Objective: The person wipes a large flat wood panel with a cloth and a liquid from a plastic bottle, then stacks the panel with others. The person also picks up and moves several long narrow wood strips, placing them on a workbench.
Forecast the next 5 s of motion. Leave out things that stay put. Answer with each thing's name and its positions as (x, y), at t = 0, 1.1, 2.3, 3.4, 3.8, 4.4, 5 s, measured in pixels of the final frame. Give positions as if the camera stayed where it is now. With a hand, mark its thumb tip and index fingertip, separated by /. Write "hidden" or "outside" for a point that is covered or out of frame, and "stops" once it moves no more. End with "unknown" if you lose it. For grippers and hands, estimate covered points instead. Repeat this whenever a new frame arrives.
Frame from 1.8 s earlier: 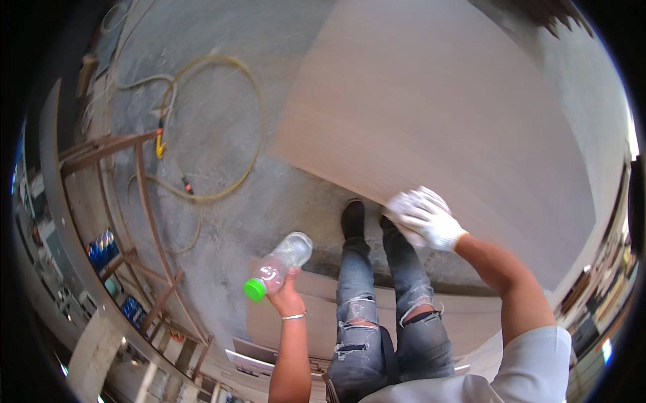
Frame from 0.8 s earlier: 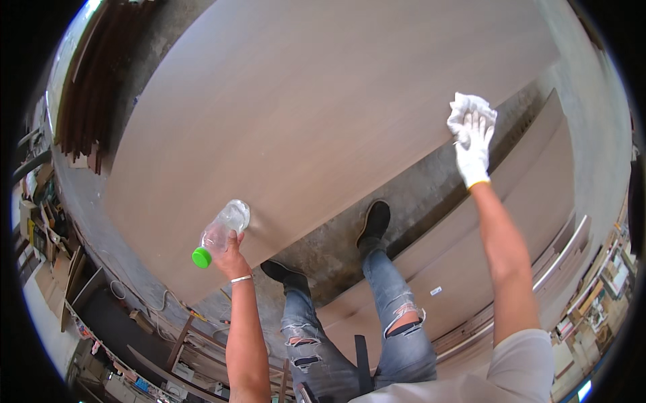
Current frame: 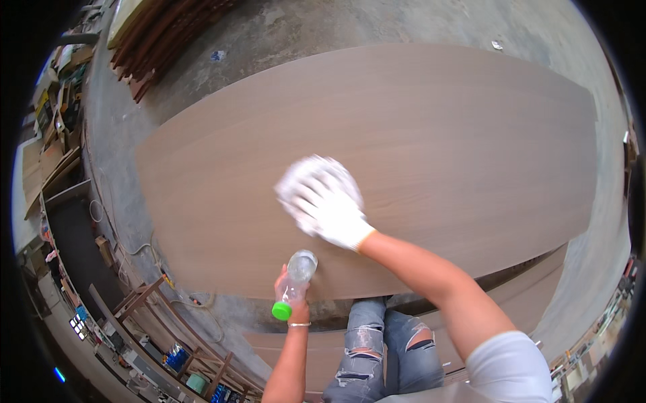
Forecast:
clear plastic bottle with green cap: (295, 283) (428, 212) (488, 186) (528, 172) (528, 170) (528, 172) (532, 164)
white wiping cloth: (316, 189) (498, 58) (552, 98) (595, 104) (588, 97) (589, 139) (591, 151)
left hand: (308, 282)/(288, 272) (440, 212)/(417, 201) (497, 190)/(478, 177) (534, 170)/(519, 162) (534, 168)/(518, 159) (534, 170)/(518, 163) (538, 164)/(525, 156)
right hand: (306, 217)/(297, 198) (497, 58)/(492, 59) (552, 103)/(547, 101) (594, 111)/(596, 104) (586, 104)/(587, 94) (588, 155)/(589, 144) (588, 162)/(591, 152)

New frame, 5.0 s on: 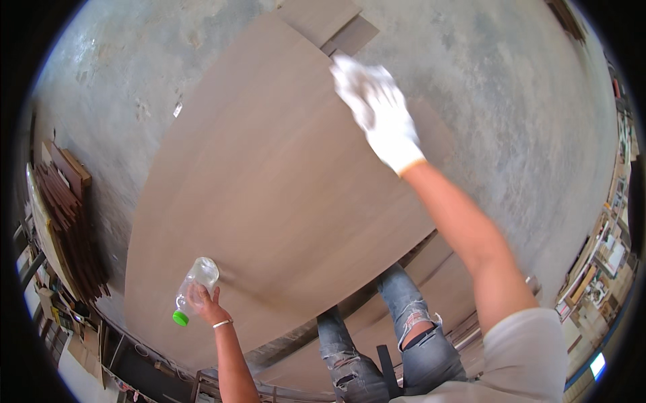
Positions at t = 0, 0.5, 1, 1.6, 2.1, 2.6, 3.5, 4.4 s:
clear plastic bottle with green cap: (197, 288) (195, 286) (200, 287) (239, 291) (425, 338) (421, 320) (281, 294) (287, 327)
white wiping cloth: (360, 84) (299, 32) (407, 145) (444, 275) (389, 258) (383, 261) (364, 95) (471, 205)
left hand: (199, 286)/(192, 285) (195, 287)/(188, 285) (193, 283)/(185, 282) (224, 271)/(205, 262) (325, 267)/(338, 260) (320, 272)/(327, 257) (273, 276)/(251, 264) (268, 280)/(246, 265)
right hand: (366, 110)/(364, 84) (293, 52)/(295, 30) (398, 158)/(405, 137) (452, 271)/(451, 266) (401, 269)/(393, 253) (401, 269)/(387, 252) (353, 104)/(354, 88) (455, 210)/(465, 194)

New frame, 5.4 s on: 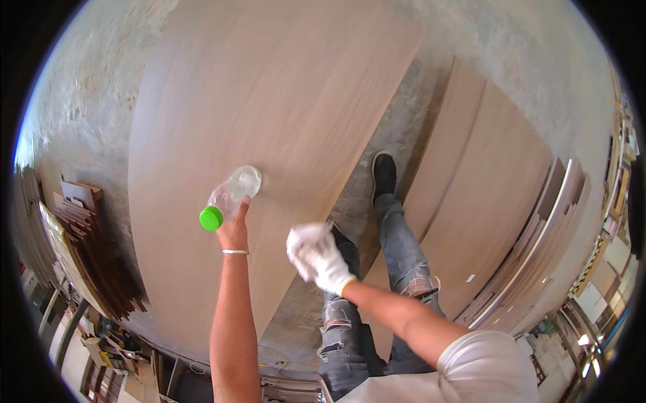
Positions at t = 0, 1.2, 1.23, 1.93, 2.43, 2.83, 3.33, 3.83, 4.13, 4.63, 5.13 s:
clear plastic bottle with green cap: (231, 196) (379, 144) (380, 142) (380, 142) hidden hidden hidden hidden hidden hidden hidden
white wiping cloth: (309, 248) (408, 31) (395, 41) (403, 202) (392, 136) (391, 141) stops
large wood panel: (252, 131) (252, 131) (252, 131) (252, 131) (252, 131) (265, 205) (239, 194) (250, 196) (258, 190) (264, 221) (224, 254)
left hand: (246, 197)/(224, 186) (368, 164)/(353, 150) (369, 171)/(353, 157) (340, 296)/(336, 290) (333, 302)/(317, 298) (279, 310)/(287, 305) (275, 305)/(280, 297) (296, 293)/(302, 284) (314, 290)/(318, 280) (335, 312)/(338, 302) (268, 339)/(271, 328)
right hand: (310, 255)/(305, 237) (395, 50)/(399, 22) (385, 65)/(386, 37) (407, 208)/(404, 189) (389, 156)/(378, 125) (386, 146)/(382, 135) (368, 139)/(363, 138) (379, 123)/(372, 121) (379, 105)/(373, 101) (403, 80)/(396, 85) (212, 227)/(231, 228)

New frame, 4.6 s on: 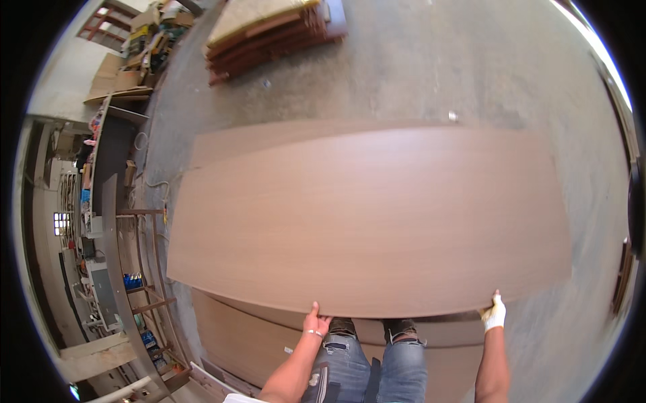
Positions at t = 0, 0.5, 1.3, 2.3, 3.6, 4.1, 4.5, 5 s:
large wood panel: (373, 220) (358, 201) (308, 209) (303, 372) (314, 385) (298, 375) (298, 385) (302, 343)
left hand: (315, 300)/(319, 299) (347, 270)/(353, 268) (237, 284)/(234, 271) outside (417, 402)/outside (413, 398)/(407, 397) outside outside
right hand: (499, 289)/(493, 286) (474, 239)/(472, 247) (514, 154)/(519, 171) (333, 91)/(357, 102) (221, 349)/(217, 344) (226, 359)/(228, 354) (236, 368)/(238, 367) (300, 305)/(303, 306)

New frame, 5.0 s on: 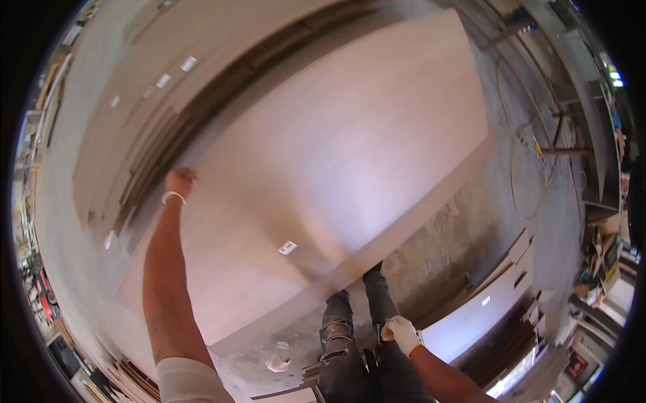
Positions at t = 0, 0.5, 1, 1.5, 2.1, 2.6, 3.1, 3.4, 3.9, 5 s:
large wood panel: (328, 176) (311, 200) (300, 226) (325, 200) (321, 201) (304, 217) (311, 224) (314, 227) (320, 121) (320, 121)
left hand: (193, 176)/(190, 169) (296, 303)/(295, 306) (285, 290)/(298, 296) (280, 291)/(290, 294) (279, 291)/(292, 297) (294, 282)/(306, 288) (288, 281)/(297, 287) (286, 278)/(294, 283) (387, 291)/(386, 291) (393, 375)/(393, 368)
right hand: (390, 321)/(387, 325) (382, 260)/(380, 262) (399, 215)/(399, 215) (391, 220)/(394, 223) (388, 220)/(391, 220) (404, 209)/(404, 209) (399, 211)/(401, 209) (398, 207)/(397, 211) (400, 264)/(396, 261) (318, 387)/(318, 383)

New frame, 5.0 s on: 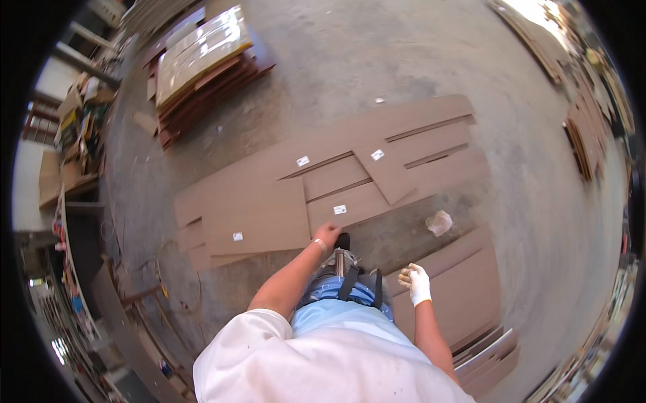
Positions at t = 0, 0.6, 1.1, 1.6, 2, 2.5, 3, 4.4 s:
medium wood board with label: (257, 217) (257, 217) (257, 217) (264, 230) (267, 240) (268, 236) (225, 267) (169, 363)
small wood board with label: (385, 169) (385, 169) (385, 169) (366, 165) (284, 220) (280, 211) (228, 239) (161, 365)
left hand: (335, 230)/(333, 231) (302, 338)/(300, 342) (321, 261)/(318, 264) (308, 254)/(308, 261) (312, 265)/(319, 267) (265, 260)/(270, 259) (256, 295)/(260, 285) (187, 374)/(187, 368)
right hand: (410, 271)/(409, 265) (414, 217)/(415, 215) (401, 173)/(412, 158) (379, 167)/(378, 162) (294, 210)/(295, 204) (286, 207)/(287, 193) (223, 212)/(219, 200) (150, 359)/(149, 359)

